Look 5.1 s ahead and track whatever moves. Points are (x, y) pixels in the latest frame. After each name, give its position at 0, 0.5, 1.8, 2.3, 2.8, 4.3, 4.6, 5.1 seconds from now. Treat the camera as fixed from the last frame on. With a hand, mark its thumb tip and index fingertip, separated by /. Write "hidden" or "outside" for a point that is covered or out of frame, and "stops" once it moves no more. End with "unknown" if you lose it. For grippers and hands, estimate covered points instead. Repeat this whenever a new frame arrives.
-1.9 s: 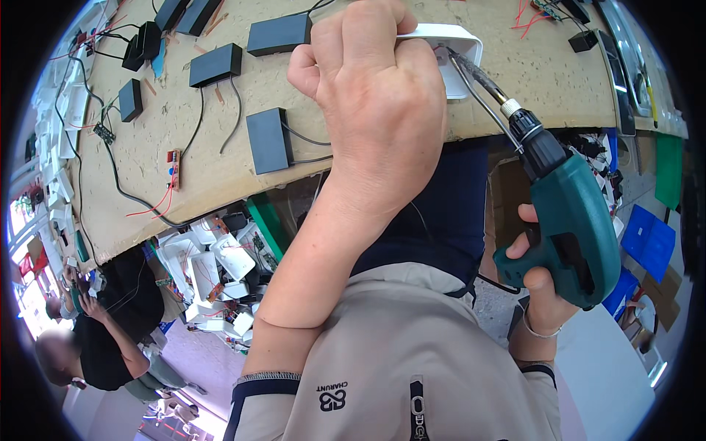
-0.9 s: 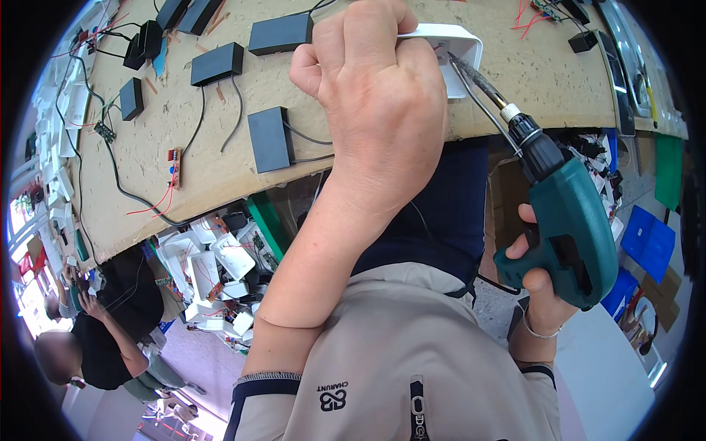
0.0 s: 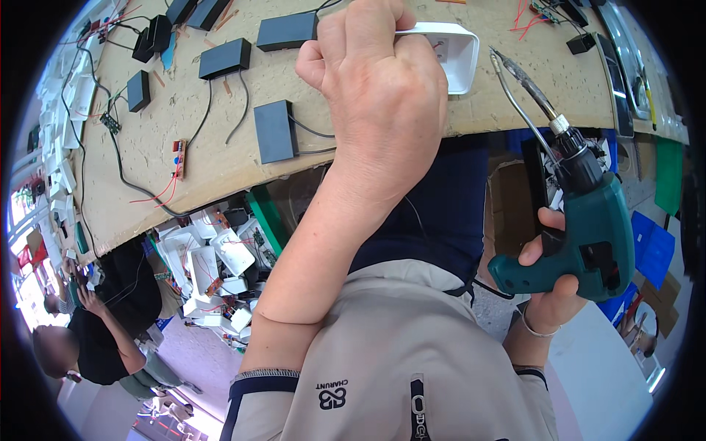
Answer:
green soldering gun: (592, 232) (606, 230) (598, 182) (606, 179) (609, 184) (609, 128) (574, 77) (517, 87)
white plastic case: hidden hidden outside outside hidden (385, 54) stops
black box with wired red circuit board: (224, 58) (224, 58) (224, 58) (224, 58) (224, 58) (255, 47) (243, 52) (269, 112)
left hand: (438, 46)/(443, 33) (407, 79)/(391, 34) (95, 146)/(90, 135) outside unknown
right hand: (570, 288)/(576, 200) (587, 279)/(582, 205) (588, 236)/(574, 161) (595, 221)/(586, 155) (603, 229)/(594, 156) (621, 218)/(561, 112) (613, 143)/(534, 36) (558, 129)/(485, 57)

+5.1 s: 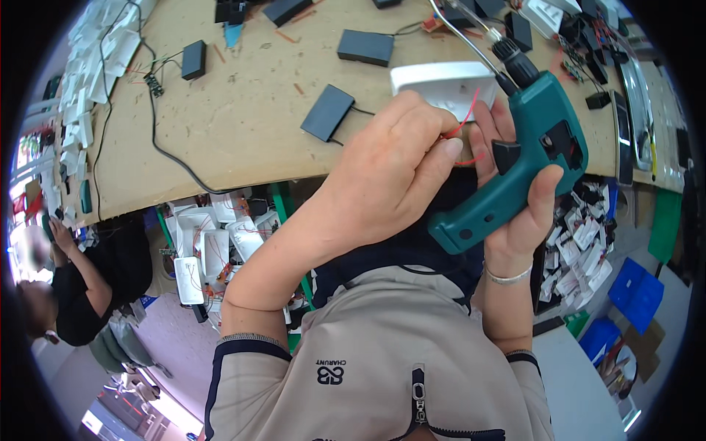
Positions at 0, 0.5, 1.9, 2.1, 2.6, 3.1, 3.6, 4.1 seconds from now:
green soldering gun: (543, 135) (561, 158) (585, 191) (589, 191) (576, 170) (570, 167) (576, 196) (578, 194)
left hand: (447, 142)/(448, 135) (464, 174)/(467, 158) (452, 173)/(466, 161) (456, 178)/(468, 169) (464, 193)/(465, 189) (461, 201)/(459, 199) (461, 179)/(460, 171) (465, 193)/(471, 184)
right hand: (569, 171)/(520, 105) (581, 205)/(540, 126) (589, 238)/(558, 152) (579, 240)/(562, 151) (516, 194)/(558, 134) (500, 199)/(546, 135) (507, 199)/(552, 154) (499, 197)/(541, 153)

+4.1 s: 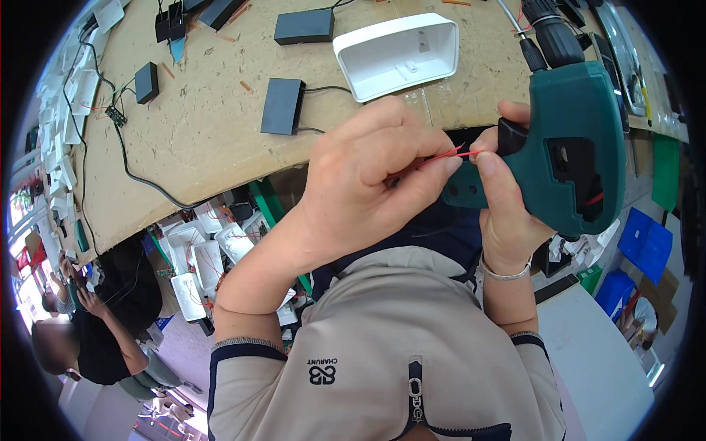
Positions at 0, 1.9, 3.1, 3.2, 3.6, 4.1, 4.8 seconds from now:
green soldering gun: (574, 143) (554, 190) (557, 184) (558, 184) (558, 186) (560, 190) (572, 208)
white plastic case: (396, 56) hidden hidden hidden (414, 46) (411, 45) (406, 44)
black box with wired red circuit board: (282, 106) hidden hidden hidden (265, 86) (263, 88) (259, 90)
right hand: (481, 159)/(521, 101) (516, 222)/(523, 179) (520, 222)/(533, 169) (520, 223)/(535, 167) (519, 226)/(537, 166) (513, 233)/(535, 172) (532, 251)/(546, 185)

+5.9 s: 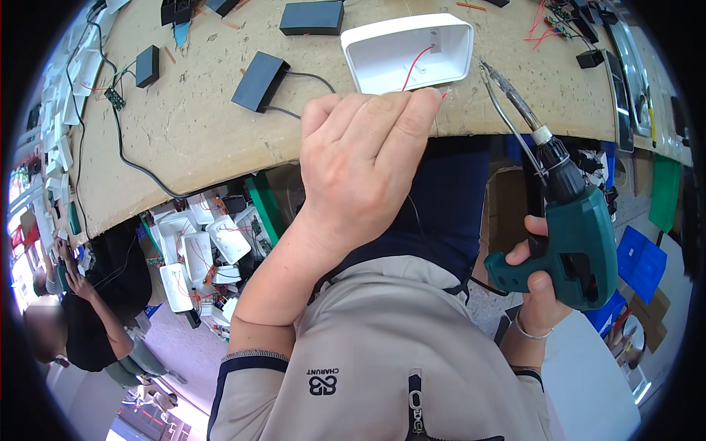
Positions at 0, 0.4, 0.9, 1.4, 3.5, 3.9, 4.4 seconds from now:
green soldering gun: (580, 240) (579, 240) (579, 240) (574, 239) (558, 187) stops
white plastic case: (408, 53) (408, 53) (408, 53) (408, 53) hidden hidden (428, 33)
left hand: (412, 119)/(431, 97) (416, 111)/(431, 99) (421, 100)/(425, 88) (417, 84)/(421, 72) unknown
right hand: (538, 274)/(557, 210) (537, 273)/(556, 210) (536, 273)/(555, 209) (530, 272)/(549, 208) (511, 218)/(530, 165) (513, 219)/(537, 168) (514, 222)/(541, 164)

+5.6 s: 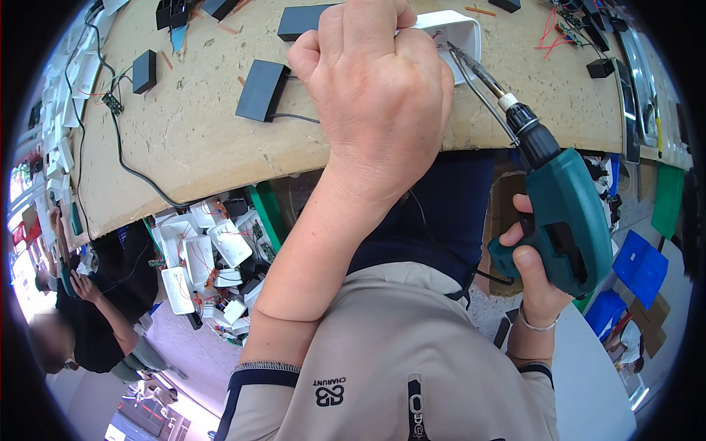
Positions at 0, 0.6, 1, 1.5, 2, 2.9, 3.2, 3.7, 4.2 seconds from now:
green soldering gun: (567, 215) (599, 242) (615, 252) (612, 246) (602, 237) (614, 193) (624, 211) (624, 243) (621, 241)
white plastic case: (434, 43) (422, 40) (393, 58) (161, 243) (168, 229) hidden hidden hidden hidden
white plastic case: hidden hidden hidden hidden hidden hidden outside (449, 86) (435, 50)
black box with wired red circuit board: (263, 90) (244, 92) (262, 102) hidden hidden hidden hidden hidden hidden
left hand: (450, 28)/(444, 28) (442, 66)/(438, 34) (387, 113)/(346, 41) (170, 266)/(142, 230) (175, 248)/(158, 221) unknown
right hand: (518, 248)/(549, 186) (557, 276)/(578, 210) (578, 275)/(600, 222) (580, 268)/(600, 212) (566, 268)/(589, 202) (595, 217)/(597, 165) (595, 237)/(609, 173) (592, 269)/(612, 208) (592, 268)/(610, 204)

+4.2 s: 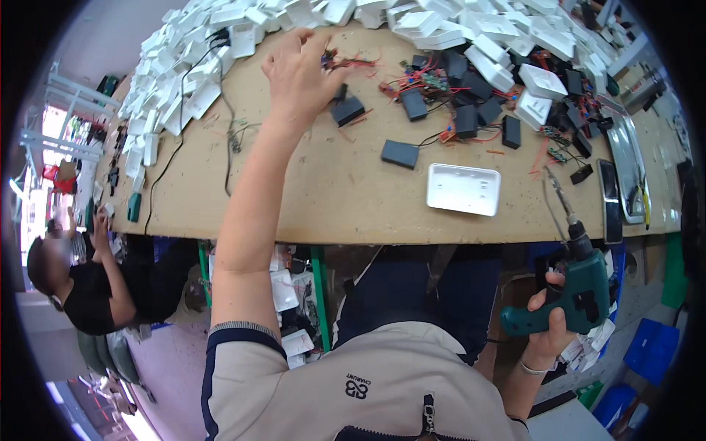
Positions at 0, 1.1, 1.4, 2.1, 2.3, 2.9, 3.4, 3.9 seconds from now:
green soldering gun: (581, 289) (535, 246) (538, 240) (551, 244) (558, 243) (558, 232) (558, 223) (535, 221)
black box with wired red circuit board: hidden hidden (329, 200) (336, 192) (351, 180) (351, 180) (356, 189) (365, 219)
black box with wired green circuit board: hidden hidden (313, 198) (301, 139) (298, 120) (285, 159) (278, 185) (278, 185)
left hand: (335, 61)/(318, 41) (375, 156)/(374, 145) (311, 123)/(310, 107) (296, 104)/(293, 101) (287, 80)/(280, 81) (326, 110)/(318, 106) (387, 120)/(384, 117) (451, 215)/(461, 206)
right hand: (557, 309)/(573, 268) (525, 272)/(514, 222) (524, 269)/(513, 217) (536, 276)/(531, 220) (541, 275)/(536, 222) unknown

